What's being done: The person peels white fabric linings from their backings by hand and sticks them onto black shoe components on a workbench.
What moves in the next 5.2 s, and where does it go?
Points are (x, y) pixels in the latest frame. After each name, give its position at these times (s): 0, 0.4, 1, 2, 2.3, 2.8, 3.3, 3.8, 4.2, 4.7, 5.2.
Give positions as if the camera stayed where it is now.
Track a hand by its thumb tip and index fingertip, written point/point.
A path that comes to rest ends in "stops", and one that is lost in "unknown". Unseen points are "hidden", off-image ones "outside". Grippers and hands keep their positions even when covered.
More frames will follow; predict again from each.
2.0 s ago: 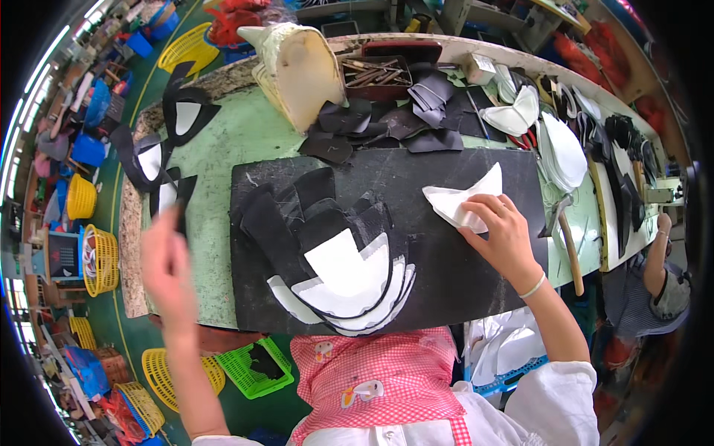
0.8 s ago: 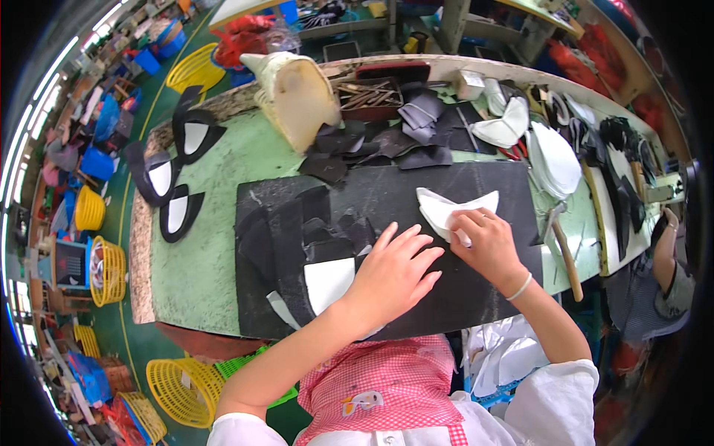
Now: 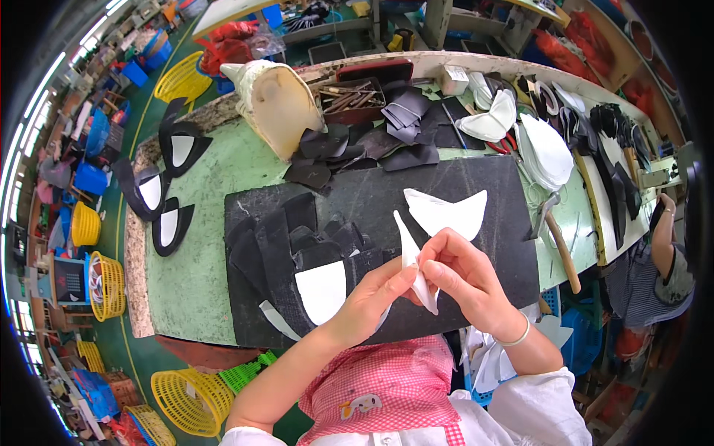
black shoe upper with white patch: (170, 226) (170, 226) (170, 226) (170, 226) (167, 227) (320, 281) (326, 266) stops
white crescent fabric lining: (413, 262) (374, 261) (334, 304) (314, 320) (314, 320) hidden hidden hidden hidden hidden hidden
white crescent fabric lining: hidden (437, 238) (435, 230) (459, 223) (456, 221) (457, 205) (361, 297) (374, 297) (378, 298) (373, 310) (378, 291)
left hand: (405, 266)/(431, 270) (352, 276)/(371, 282) (313, 311)/(310, 314) (302, 327)/(304, 296) (173, 252)/(162, 232) (365, 340)/(369, 300) (371, 326)/(379, 320) (380, 322)/(380, 325) (358, 327)/(362, 339) (351, 319)/(354, 315) (397, 337)/(371, 334)
right hand: (427, 265)/(426, 266) (452, 235)/(461, 220) (354, 296)/(359, 291) (448, 266)/(459, 244) (467, 247)/(458, 229) (478, 217)/(472, 203) (388, 320)/(376, 304) (391, 323)/(391, 314) (391, 324)/(393, 318) (419, 286)/(424, 284) (381, 348)/(374, 311)

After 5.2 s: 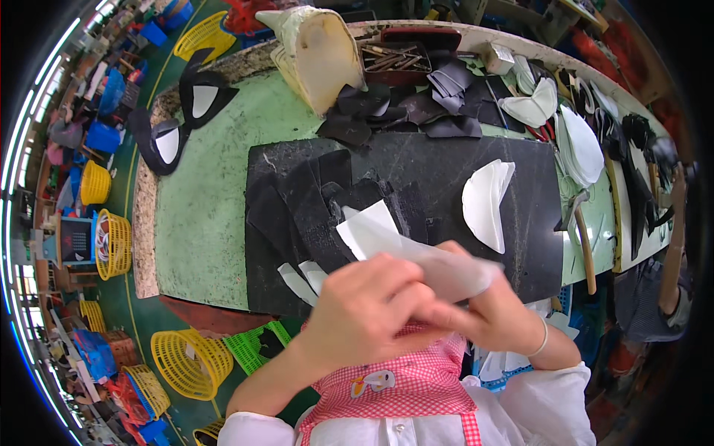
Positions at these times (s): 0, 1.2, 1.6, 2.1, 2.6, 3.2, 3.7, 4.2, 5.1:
black shoe upper with white patch: (165, 145) (165, 145) (168, 147) (173, 162) (318, 211) stops
white crescent fabric lining: (430, 262) (376, 259) (376, 259) (376, 259) hidden hidden hidden hidden hidden
white crescent fabric lining: hidden (495, 199) (495, 197) (525, 200) (448, 243) (412, 259) (391, 224) (349, 271) (301, 245)
white crescent fabric lining: hidden hidden hidden hidden hidden (485, 228) (487, 203) (487, 203) (491, 213)
left hand: (438, 314)/(415, 309) (232, 176)/(219, 143) (184, 179)/(174, 168) (173, 176)/(168, 166) (413, 335)/(406, 308) (372, 275)/(380, 301) (330, 266)/(322, 263) (325, 279)/(320, 289) (229, 182)/(231, 175)
right hand: (424, 324)/(418, 284) (490, 213)/(501, 187) (513, 211)/(515, 205) (540, 205)/(538, 190) (475, 279)/(463, 266) (509, 223)/(512, 222) (417, 231)/(402, 225) (379, 261)/(392, 260) (512, 240)/(517, 205)

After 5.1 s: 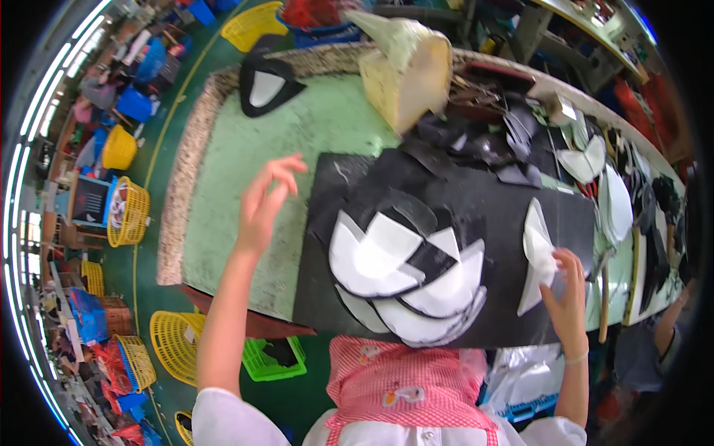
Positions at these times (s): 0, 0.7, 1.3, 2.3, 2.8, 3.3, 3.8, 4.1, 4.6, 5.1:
black shoe upper with white patch: (266, 87) (299, 111) (406, 265) stops
white crescent fabric lining: (538, 262) (574, 246) (542, 245) (486, 307) (487, 294) (488, 311) (474, 348) (480, 329) (443, 318) (442, 288)
translucent backing film: hidden hidden hidden hidden hidden hidden hidden (482, 324) (508, 314) hidden
left hand: (290, 192)/(293, 185) (300, 149)/(318, 129) (472, 293)/(462, 314) (469, 302)/(466, 298) (477, 301)/(467, 301) (478, 309)/(478, 308) (476, 314)/(464, 314) (470, 325)/(466, 335) (394, 298)/(390, 299) (412, 300)/(399, 306)
right hand: (546, 286)/(557, 256) (560, 267)/(552, 266) (521, 266)/(527, 222) (486, 301)/(485, 288) (487, 302)/(488, 297) (497, 296)/(490, 291) (479, 315)/(486, 307) (493, 313)/(481, 312) (544, 308)/(545, 317) (461, 387)/(452, 356)

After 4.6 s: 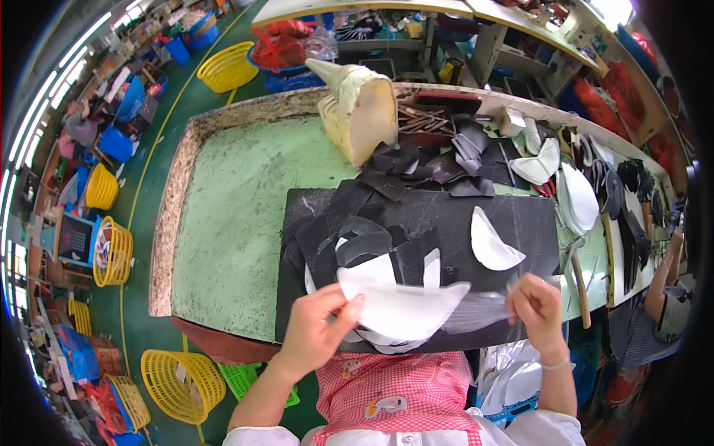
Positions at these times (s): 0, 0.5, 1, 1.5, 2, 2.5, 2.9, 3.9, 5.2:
white crescent fabric lining: (402, 309) (392, 275) (385, 273) (382, 305) (389, 309) (404, 298) stops
small stack of white linings: (492, 244) (492, 244) (492, 244) (492, 244) (492, 244) (487, 243) (498, 267) (516, 167) (480, 183)
tied bundle of white linings: (538, 165) (538, 165) (538, 165) (538, 165) (538, 165) (538, 165) (538, 165) (528, 163) (488, 179)
left hand: (361, 301)/(361, 304) (375, 300)/(364, 304) (429, 324)/(407, 330) (364, 314)/(361, 311) (372, 328)/(359, 325) (410, 351)/(424, 308) (498, 264)/(507, 209) (540, 166)/(530, 157) (514, 196)/(516, 186)
right hand: (512, 301)/(515, 309) (436, 378)/(423, 351) (421, 312)/(412, 277) (407, 298)/(413, 296) (409, 307)/(415, 302) (492, 253)/(510, 238) (516, 274)/(514, 264) (547, 173)/(551, 173) (530, 214)/(529, 200)

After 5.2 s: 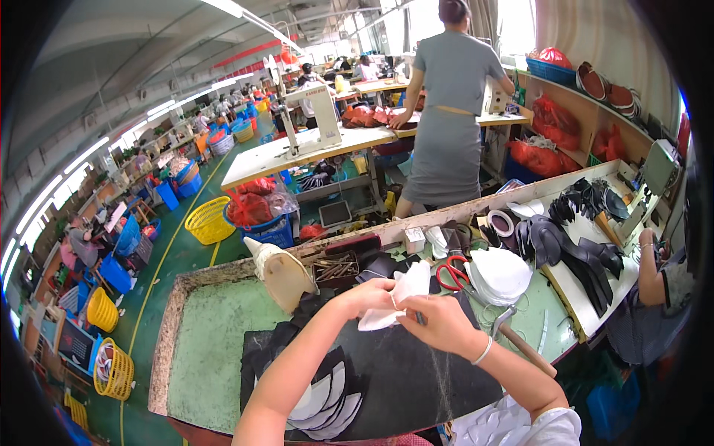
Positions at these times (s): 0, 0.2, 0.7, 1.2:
small stack of white linings: (393, 303) (395, 302) (460, 247) (460, 247)
tied bundle of white linings: (399, 298) (398, 296) (462, 244) (462, 244)
left hand: (403, 308)/(411, 298) (394, 307)/(398, 288) (298, 362)/(307, 349) (305, 412)/(307, 389)
right hand: (403, 321)/(399, 311) (420, 311)/(427, 287) (459, 281)/(459, 283) (339, 410)/(334, 397)

